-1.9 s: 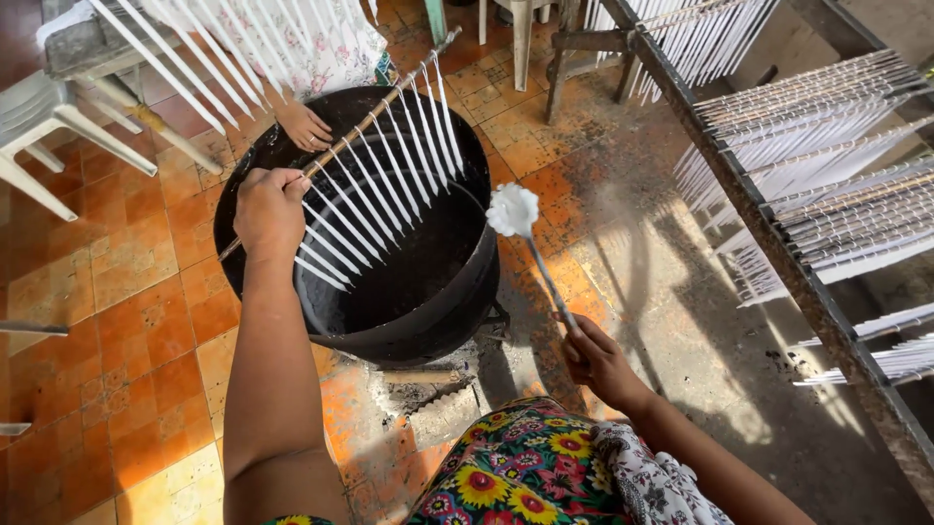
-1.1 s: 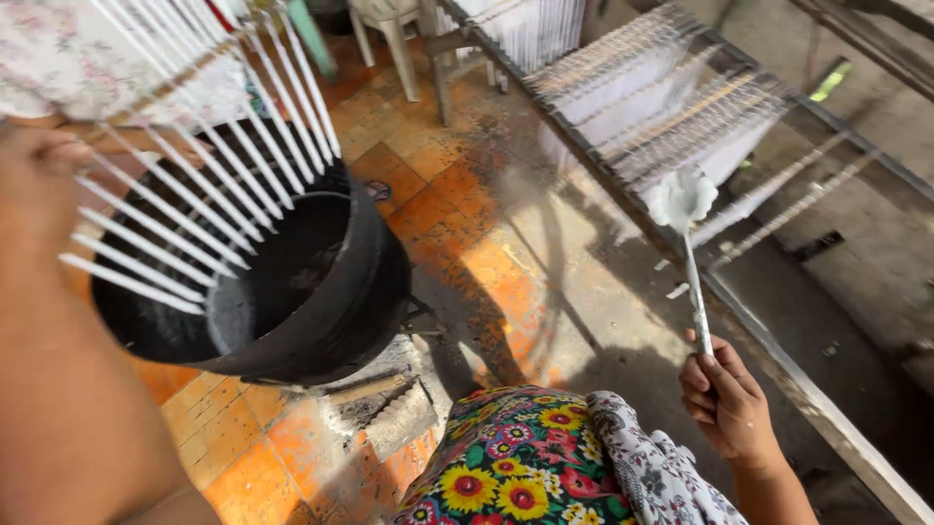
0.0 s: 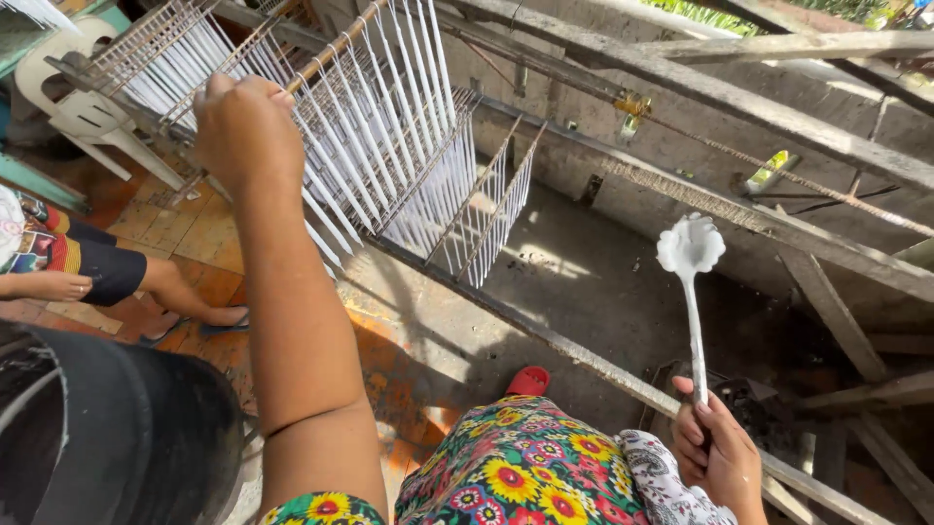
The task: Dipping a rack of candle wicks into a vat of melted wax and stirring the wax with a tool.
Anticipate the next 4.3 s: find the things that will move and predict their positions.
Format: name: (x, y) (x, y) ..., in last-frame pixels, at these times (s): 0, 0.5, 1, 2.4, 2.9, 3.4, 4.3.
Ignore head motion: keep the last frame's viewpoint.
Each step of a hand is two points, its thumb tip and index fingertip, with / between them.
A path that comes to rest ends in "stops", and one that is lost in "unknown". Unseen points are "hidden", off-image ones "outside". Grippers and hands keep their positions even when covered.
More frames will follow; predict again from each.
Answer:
wooden rod with thick white candles: (304, 80) (388, 50) (444, 147) (457, 176) (457, 177) (453, 178) (448, 158)
wooden rod with thin wicks: (474, 190) (474, 190) (474, 190) (474, 190) (474, 190) (474, 190) (461, 158)
wax-coated metal ladle: (693, 316) (742, 287) (729, 274) (730, 283) (719, 280) (712, 279) (743, 300)
left hand: (279, 97)/(274, 96) (372, 63)/(370, 65) (425, 171)/(426, 168) (441, 204)/(441, 200) (442, 209)/(436, 199) (433, 213)/(432, 205) (440, 197)/(440, 198)
right hand: (699, 403)/(674, 380) (739, 361)/(716, 339) (729, 349)/(709, 330) (737, 354)/(717, 339) (724, 348)/(706, 333) (718, 348)/(699, 333) (724, 376)/(719, 351)

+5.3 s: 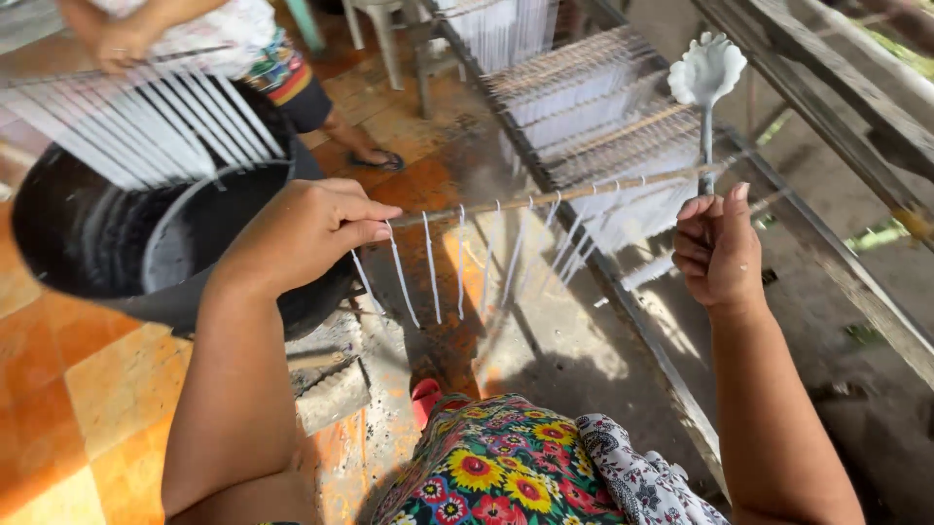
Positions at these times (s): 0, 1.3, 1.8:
wooden rod with thin wicks: (504, 206) (251, 101) (240, 109)
wax-coated metal ladle: (706, 134) outside outside
left hand: (385, 230)/(400, 215) (230, 142)/(195, 89) (229, 110)/(207, 80)
right hand: (745, 188)/(688, 218) (406, 30)/(414, 79) (383, 14)/(396, 64)

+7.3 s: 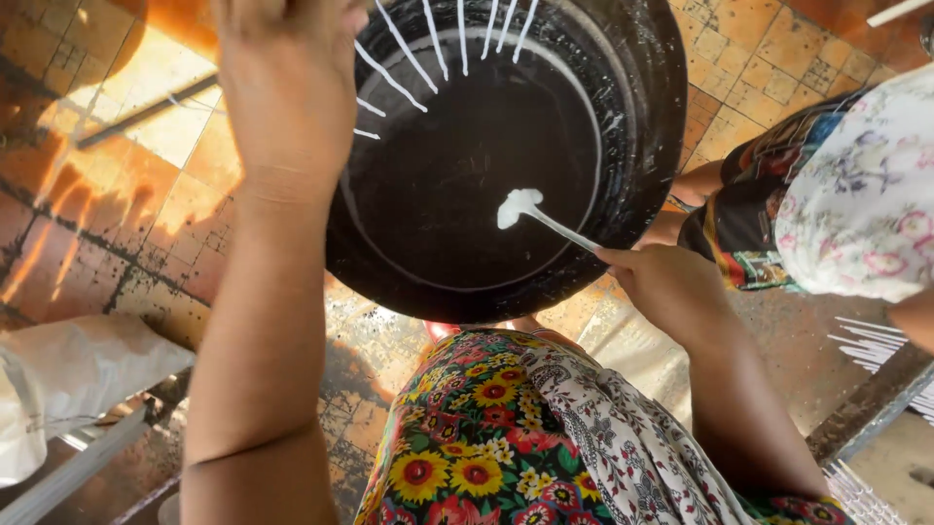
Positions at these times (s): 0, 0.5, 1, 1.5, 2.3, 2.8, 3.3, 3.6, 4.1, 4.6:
wooden rod with thin wicks: hidden (488, 152) (466, 144) (461, 150) (432, 29) outside (448, 46) (473, 146) (472, 144) (479, 149)
wax-coated metal ladle: (562, 230) (590, 231) (571, 222) (567, 208) (578, 232) (576, 229) (645, 174) (700, 147) (676, 100) (707, 47)
right hand: (619, 271)/(602, 264) (657, 274)/(631, 263) (641, 275)/(620, 248) (651, 266)/(624, 235) (641, 302)/(627, 267) (639, 301)/(624, 266) (688, 294)/(703, 244) (716, 273)/(705, 236) (675, 211)/(658, 193) (699, 166)/(712, 112)

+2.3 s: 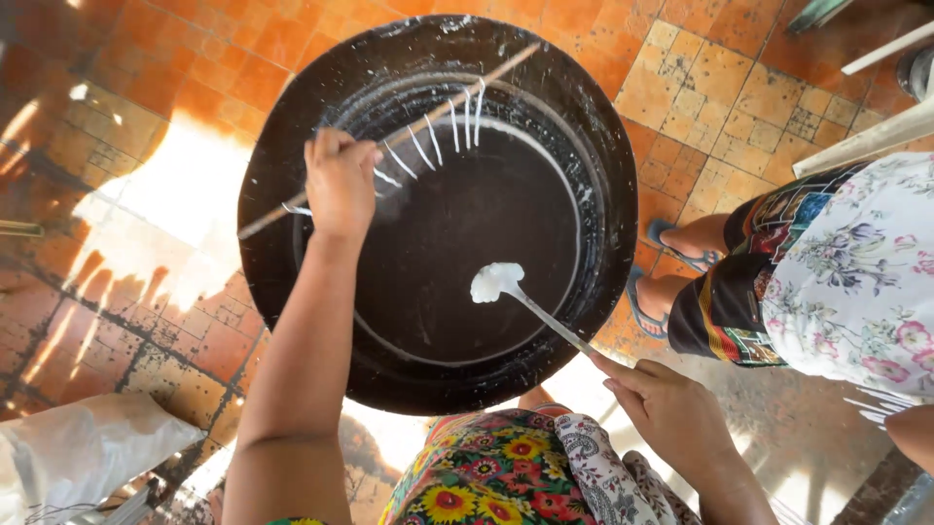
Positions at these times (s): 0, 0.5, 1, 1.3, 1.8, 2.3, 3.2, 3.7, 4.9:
wooden rod with thin wicks: (394, 137) (275, 44) (404, 156) (445, 231) (455, 220) (462, 224) (315, 93) (286, 128) (448, 247)
wax-coated metal ladle: (544, 316) (538, 316) (595, 265) (647, 236) (624, 189) (640, 146) outside outside (746, 76)
left hand: (371, 154)/(371, 160) (289, 36)/(284, 37) (388, 167)/(385, 170) (434, 239)/(434, 233) (439, 229)/(426, 233) (446, 235)/(443, 236) (288, 89)/(301, 99) (494, 130)/(490, 83) (388, 271)/(384, 272)
right hand: (611, 387)/(595, 351) (607, 388)/(589, 352) (649, 385)/(658, 334) (675, 363)/(664, 322) (632, 297)/(615, 278) (646, 256)/(653, 204) outside/(671, 66) outside/(703, 71) (724, 156)/(750, 85)

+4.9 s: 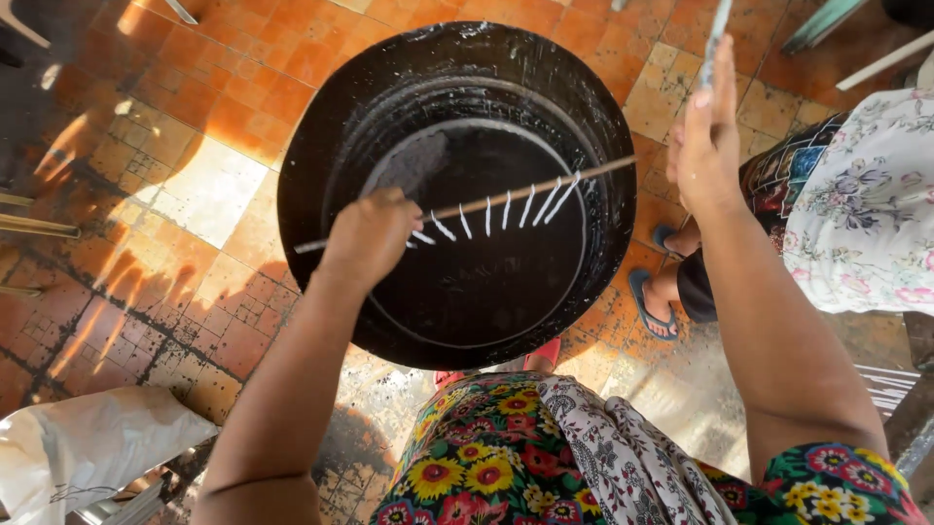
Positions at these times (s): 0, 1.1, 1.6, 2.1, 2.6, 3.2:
wooden rod with thin wicks: (467, 207) (445, 208) (338, 64) outside (434, 187) (460, 227)
wax-coated metal ladle: (719, 26) (657, 168) (672, 173) (681, 186) (684, 204) (621, 225)
left hand: (413, 227)/(409, 229) (417, 224)/(418, 225) (316, 91)/(319, 87) (266, 4)/(261, 3) (406, 206)/(398, 206) (439, 238)/(433, 237)
right hand: (704, 89)/(726, 40) (651, 259)/(666, 215) (663, 273)/(660, 227) (673, 287)/(681, 238) (677, 293)/(681, 259) (636, 300)/(636, 271)

